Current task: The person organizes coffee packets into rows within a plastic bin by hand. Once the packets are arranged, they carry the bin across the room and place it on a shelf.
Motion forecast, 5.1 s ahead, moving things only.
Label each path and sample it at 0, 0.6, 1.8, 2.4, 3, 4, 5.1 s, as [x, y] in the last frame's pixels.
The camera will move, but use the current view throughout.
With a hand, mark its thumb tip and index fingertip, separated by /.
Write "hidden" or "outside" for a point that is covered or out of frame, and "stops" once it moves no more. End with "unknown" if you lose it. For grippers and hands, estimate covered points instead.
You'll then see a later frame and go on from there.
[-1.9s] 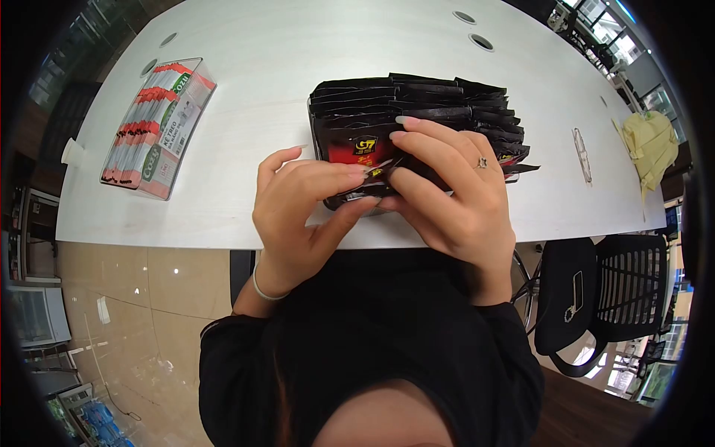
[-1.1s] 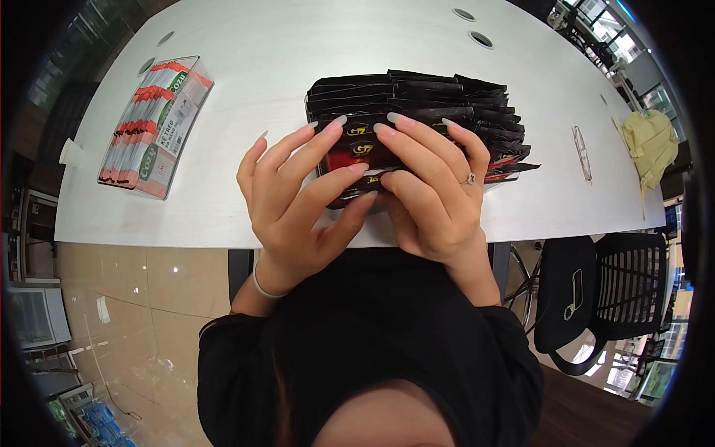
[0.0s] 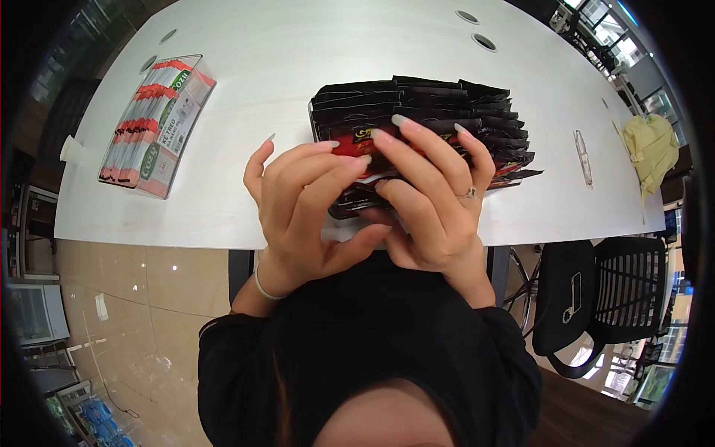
clear plastic bin of black and red coffee packets: [419, 144] [421, 145] [423, 147] [423, 146] [431, 143] [427, 146] [433, 180]
left hand: [387, 224]/[358, 165] [384, 216]/[347, 144] [381, 202]/[340, 135] [378, 210]/[321, 125] [376, 213]/[314, 125] [374, 197]/[323, 120] [385, 226]/[364, 159]
right hand: [374, 197]/[388, 184] [375, 206]/[378, 181] [374, 211]/[375, 175] [367, 204]/[376, 151] [363, 210]/[374, 155] [364, 209]/[376, 158] [363, 279]/[398, 189]

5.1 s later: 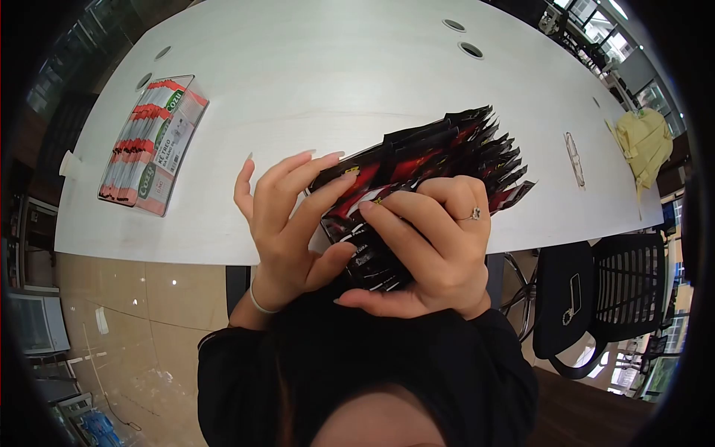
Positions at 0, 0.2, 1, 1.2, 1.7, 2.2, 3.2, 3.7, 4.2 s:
clear plastic bin of black and red coffee packets: [411, 196] [415, 195] [411, 191] [409, 191] [409, 191] [410, 191] [406, 191] [385, 174] [388, 175]
left hand: [365, 242]/[345, 178] [358, 235]/[329, 166] [337, 222]/[328, 177] [317, 192]/[322, 170] [317, 185]/[318, 164] [327, 196]/[334, 182] [340, 285]/[318, 152] [351, 224]/[295, 138] [341, 211]/[310, 143]
right hand: [347, 292]/[376, 206] [347, 274]/[384, 215] [338, 266]/[372, 209] [332, 271]/[369, 208] [331, 267]/[370, 209] [333, 272]/[364, 206] [312, 280]/[346, 158] [370, 240]/[389, 188] [416, 206]/[410, 192]

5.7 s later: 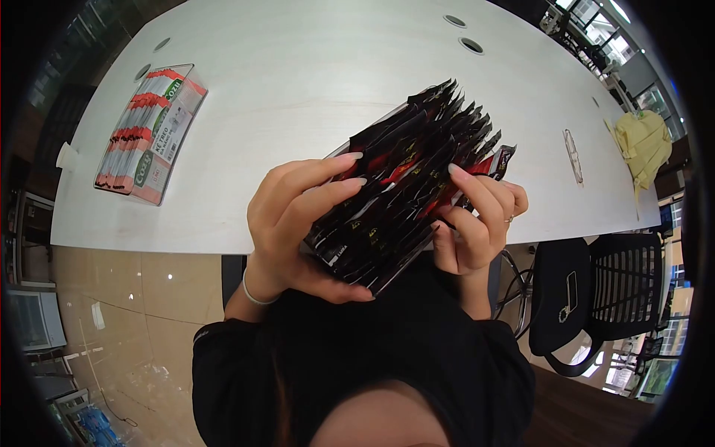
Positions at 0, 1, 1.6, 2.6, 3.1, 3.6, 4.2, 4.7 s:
right hand: [430, 218]/[447, 213] [431, 218]/[440, 176] [434, 220]/[445, 194] [431, 218]/[433, 167] [430, 217]/[436, 172] [430, 209]/[444, 191] [424, 216]/[423, 156] [414, 222]/[425, 169]

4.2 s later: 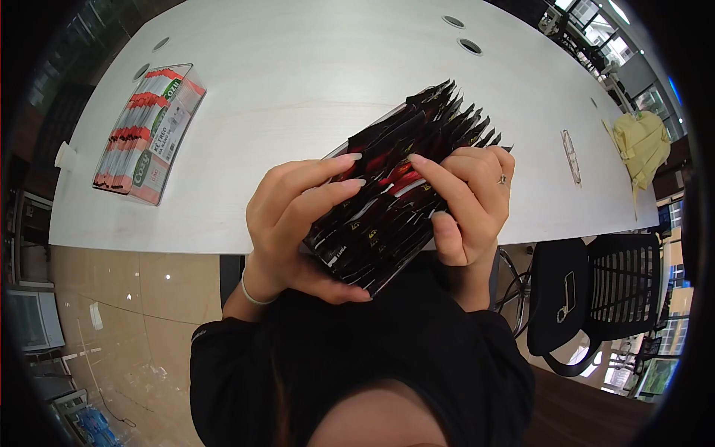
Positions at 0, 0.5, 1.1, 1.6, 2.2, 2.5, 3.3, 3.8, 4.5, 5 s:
right hand: [423, 216]/[422, 156] [413, 222]/[424, 169] [389, 226]/[405, 142] [394, 225]/[414, 157] [407, 195]/[425, 181] [406, 197]/[423, 181] [410, 193]/[406, 164] [408, 197]/[407, 166] [393, 197]/[390, 139] [392, 198]/[398, 143]

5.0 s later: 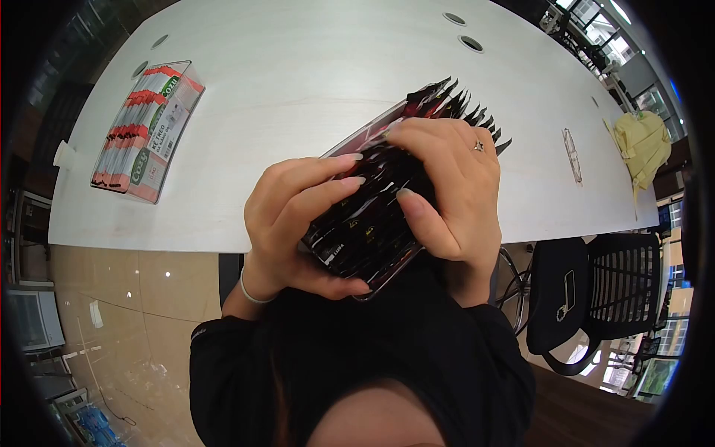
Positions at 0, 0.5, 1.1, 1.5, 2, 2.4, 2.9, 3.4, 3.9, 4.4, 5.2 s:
clear plastic bin of black and red coffee packets: [397, 188] [397, 189] [396, 189] [383, 183] [367, 170] [376, 173] stops
left hand: [380, 277]/[352, 178] [378, 275]/[354, 180] [383, 290]/[353, 176] [364, 297]/[284, 150] [328, 217]/[307, 155] [330, 228]/[314, 178] [327, 230]/[316, 192] stops
right hand: [393, 196]/[398, 140] [401, 200]/[399, 152] [374, 206]/[395, 152] [346, 184]/[364, 132] [451, 168]/[473, 135] [455, 183]/[482, 160] [437, 187]/[468, 180] [437, 187]/[478, 153] [431, 185]/[474, 140] [428, 184]/[464, 134] [430, 182]/[470, 148]

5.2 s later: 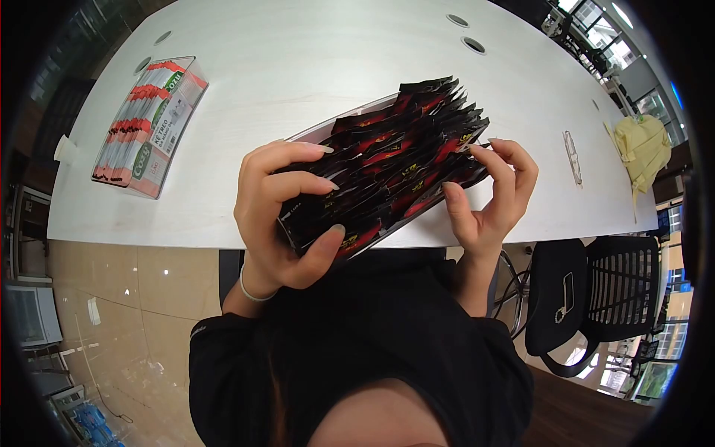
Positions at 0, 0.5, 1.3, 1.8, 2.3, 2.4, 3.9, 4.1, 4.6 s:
right hand: [433, 180]/[474, 147] [440, 179]/[472, 152] [438, 180]/[472, 146] [426, 176]/[464, 117] [429, 175]/[467, 141] [429, 168]/[471, 141] [420, 179]/[461, 116] [421, 177]/[462, 118] [432, 177]/[463, 125]

